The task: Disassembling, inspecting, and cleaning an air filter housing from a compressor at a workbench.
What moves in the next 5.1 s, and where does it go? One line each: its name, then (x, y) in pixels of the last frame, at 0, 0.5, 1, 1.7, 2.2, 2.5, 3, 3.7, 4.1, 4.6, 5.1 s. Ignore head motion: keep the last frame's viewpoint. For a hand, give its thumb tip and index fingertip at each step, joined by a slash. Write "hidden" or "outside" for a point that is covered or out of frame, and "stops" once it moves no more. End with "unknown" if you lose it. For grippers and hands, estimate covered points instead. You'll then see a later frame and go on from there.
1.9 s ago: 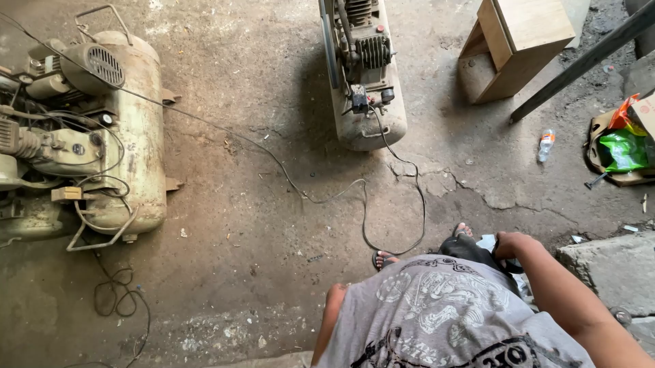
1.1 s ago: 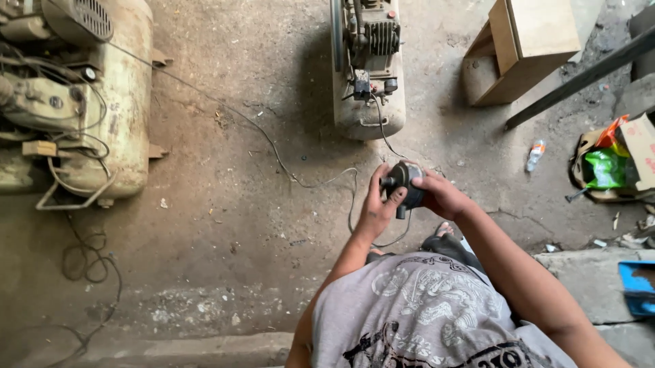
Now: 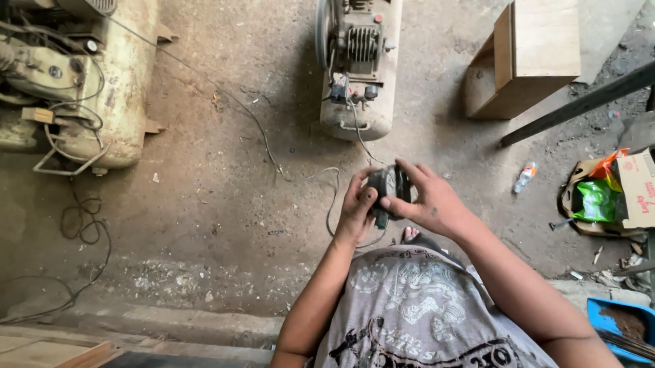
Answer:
black round filter housing: (384, 191) (411, 208) (393, 224) (379, 226) (389, 216) (393, 211) (395, 207) (393, 204) (395, 207) (393, 208) (400, 214)
round ribbed metal housing lid: (401, 188) (429, 208) (407, 225) (394, 222) (404, 216) (405, 212) (408, 206) (408, 204) (410, 206) (407, 207) (416, 213)
small wing nut: hidden hidden hidden (394, 222) (410, 214) (414, 212) (416, 208) hidden hidden (417, 209) hidden
left hand: (374, 191)/(374, 168) (404, 188)/(408, 189) (391, 197)/(402, 207) (364, 189)/(396, 208) (380, 184)/(409, 199) (383, 185)/(408, 198) (384, 180)/(409, 197) (382, 178)/(409, 194) (386, 182)/(411, 197) (386, 182)/(412, 198) (394, 187)/(418, 205)
right hand: (383, 203)/(397, 161) (417, 208)/(432, 179) (411, 237)/(400, 222) (417, 192)/(418, 185) (412, 211)/(420, 201) (415, 214)/(414, 201) (412, 218)/(412, 202) (408, 204)/(414, 202) (412, 214)/(413, 201) (418, 217)/(412, 204) (417, 218)/(421, 208)

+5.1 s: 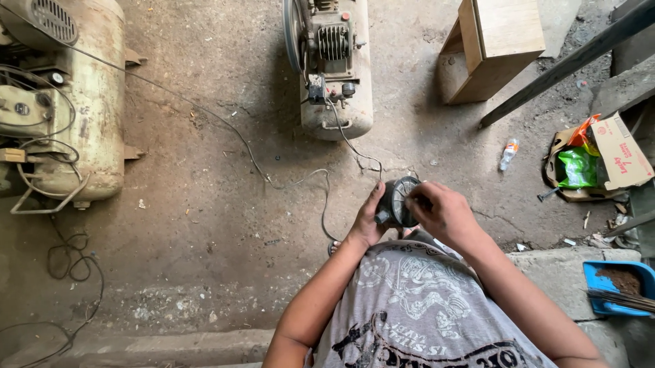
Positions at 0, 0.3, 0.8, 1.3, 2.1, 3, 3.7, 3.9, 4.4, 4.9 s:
black round filter housing: (391, 203) (389, 204) (387, 203) (385, 201) (384, 199) (382, 197) (395, 200) (395, 200) (370, 227) (285, 325)
round ribbed metal housing lid: (406, 200) (406, 201) (401, 200) (400, 199) (399, 195) (393, 193) (411, 198) (431, 190) (377, 209) (265, 306)
pleated cream filter element: hidden hidden hidden hidden hidden hidden hidden (397, 199) (371, 226) (282, 321)
left hand: (381, 177)/(407, 192) (379, 179)/(405, 192) (377, 180)/(403, 191) (375, 175)/(406, 187) (370, 174)/(397, 181) (360, 173)/(390, 177) (380, 178)/(405, 178) (369, 178)/(396, 183) (331, 212)/(360, 207) (263, 346)/(266, 322)
right hand: (408, 205)/(410, 195) (409, 198)/(414, 196) (408, 213)/(401, 208) (414, 198)/(414, 189) (400, 194)/(413, 192) (436, 185)/(434, 170) (399, 234)/(424, 176) (420, 225)/(431, 170) (385, 199)/(407, 223) (310, 339)/(261, 330)

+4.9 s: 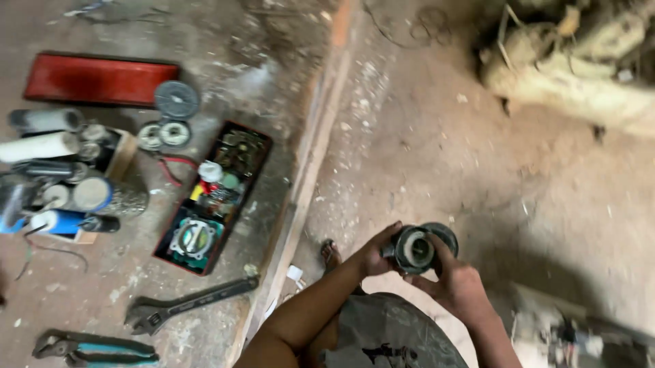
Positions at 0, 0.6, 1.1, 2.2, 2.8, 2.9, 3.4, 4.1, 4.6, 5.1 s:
black round filter housing: (411, 250) (289, 182) (279, 210) (287, 159) (267, 118) (268, 118) (278, 157) (247, 122) (241, 94) (219, 53)
round ribbed metal housing lid: (442, 242) (305, 159) (269, 184) (267, 141) (245, 104) (244, 107) (259, 143) (216, 124) (216, 107) (241, 133)
pleated cream filter element: (418, 249) (287, 178) (276, 207) (283, 156) (262, 101) (255, 91) (225, 108) (218, 104) stops
red-edged tray of small parts: (213, 198) (213, 198) (186, 204) (177, 209) stops
left hand: (402, 223)/(418, 232) (263, 172)/(288, 174) (256, 233)/(271, 202) (270, 175)/(277, 148) (248, 128)/(257, 116) (248, 127)/(255, 116) (268, 178)/(272, 158) (250, 111)/(225, 136) (239, 113)/(228, 109) (249, 126)/(241, 139)
right hand: (408, 281)/(428, 235) (308, 123)/(311, 121) (231, 156)/(241, 154) (275, 106)/(268, 104) (274, 104)/(243, 94) (275, 102)/(242, 92) (243, 108)/(223, 108) (246, 94)/(237, 108) (246, 76)/(235, 85) (240, 69)/(216, 41)

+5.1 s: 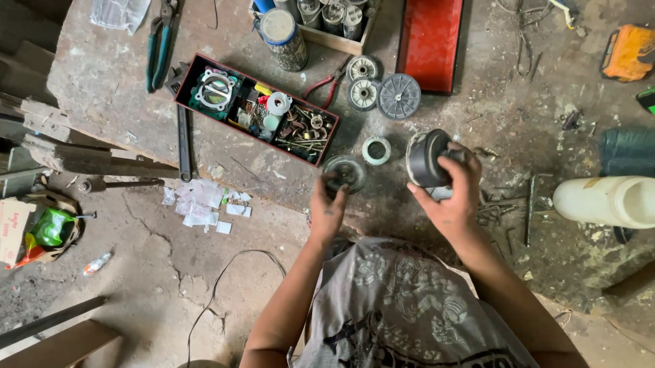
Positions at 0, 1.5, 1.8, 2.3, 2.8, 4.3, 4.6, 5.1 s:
black round filter housing: (429, 158) (434, 192) (432, 193) (430, 195) (420, 199) (412, 207) stops
round ribbed metal housing lid: (344, 174) (333, 184) stops
pleated cream filter element: (376, 150) (386, 151) (386, 159) (380, 157) (376, 158) (344, 153) (345, 102) (369, 136)
left hand: (349, 185)/(338, 173) (394, 167)/(391, 131) (386, 181)/(390, 147) (384, 174)/(380, 137) (377, 177)/(371, 141) (353, 201)/(337, 193) (353, 201)/(338, 194) (325, 173)/(277, 150)
right hand: (410, 181)/(441, 156) (424, 205)/(449, 185) (423, 208)/(446, 187) (419, 209)/(444, 188) (428, 201)/(436, 193) (348, 179)/(338, 138) (353, 116)/(340, 85) (373, 152)/(371, 129)

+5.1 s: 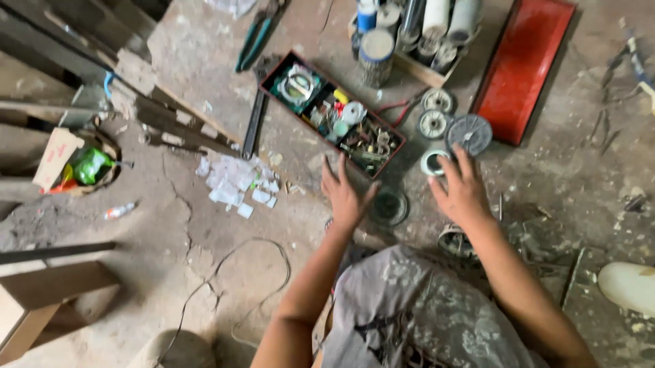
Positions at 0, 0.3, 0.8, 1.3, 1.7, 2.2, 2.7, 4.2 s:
pleated cream filter element: (435, 164) (435, 161) (434, 170) (457, 80) (373, 152) (398, 88) (354, 162) (390, 136)
red-edged tray of small parts: (331, 114) (320, 98) (306, 66) stops
left hand: (377, 186)/(340, 153) (370, 158)/(331, 126) (362, 129)/(318, 95) (382, 192)/(365, 162) (338, 194)/(326, 163) (324, 172)/(309, 147) stops
right hand: (433, 179)/(439, 157) (424, 182)/(420, 164) (429, 185)/(435, 156) (440, 122)/(483, 70) (377, 161)/(388, 139) (375, 111)/(426, 67) (366, 168)/(379, 143) (379, 152)/(411, 125)

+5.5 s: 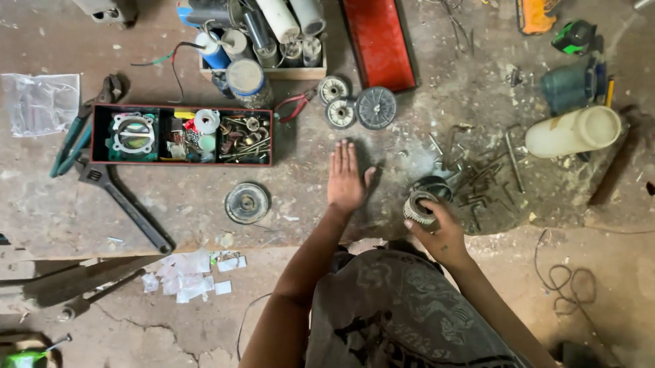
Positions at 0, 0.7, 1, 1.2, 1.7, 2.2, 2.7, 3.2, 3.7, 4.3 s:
black round filter housing: (433, 191) (433, 191) (433, 191) (433, 191) (433, 191) (433, 191) (433, 191) (433, 191) (433, 191) (396, 165)
pleated cream filter element: (421, 208) (451, 201) (449, 202) (447, 202) (441, 203) (436, 207) (433, 205) (430, 208) (425, 198) (377, 183)
left hand: (376, 169)/(350, 146) (425, 202)/(423, 171) (408, 199)/(411, 174) (420, 198)/(424, 172) (416, 198)/(409, 172) (376, 162)/(358, 141) (412, 212)/(408, 187) (383, 178)/(355, 161) (300, 221)/(264, 228) (262, 262)/(233, 276)
right hand: (408, 221)/(424, 201) (435, 216)/(447, 196) (434, 217)/(445, 196) (432, 217)/(443, 196) (426, 217)/(435, 195) (422, 226)/(431, 205) (420, 222)/(430, 204) (421, 226)/(428, 204) (416, 215)/(425, 195) (365, 198)/(376, 175)

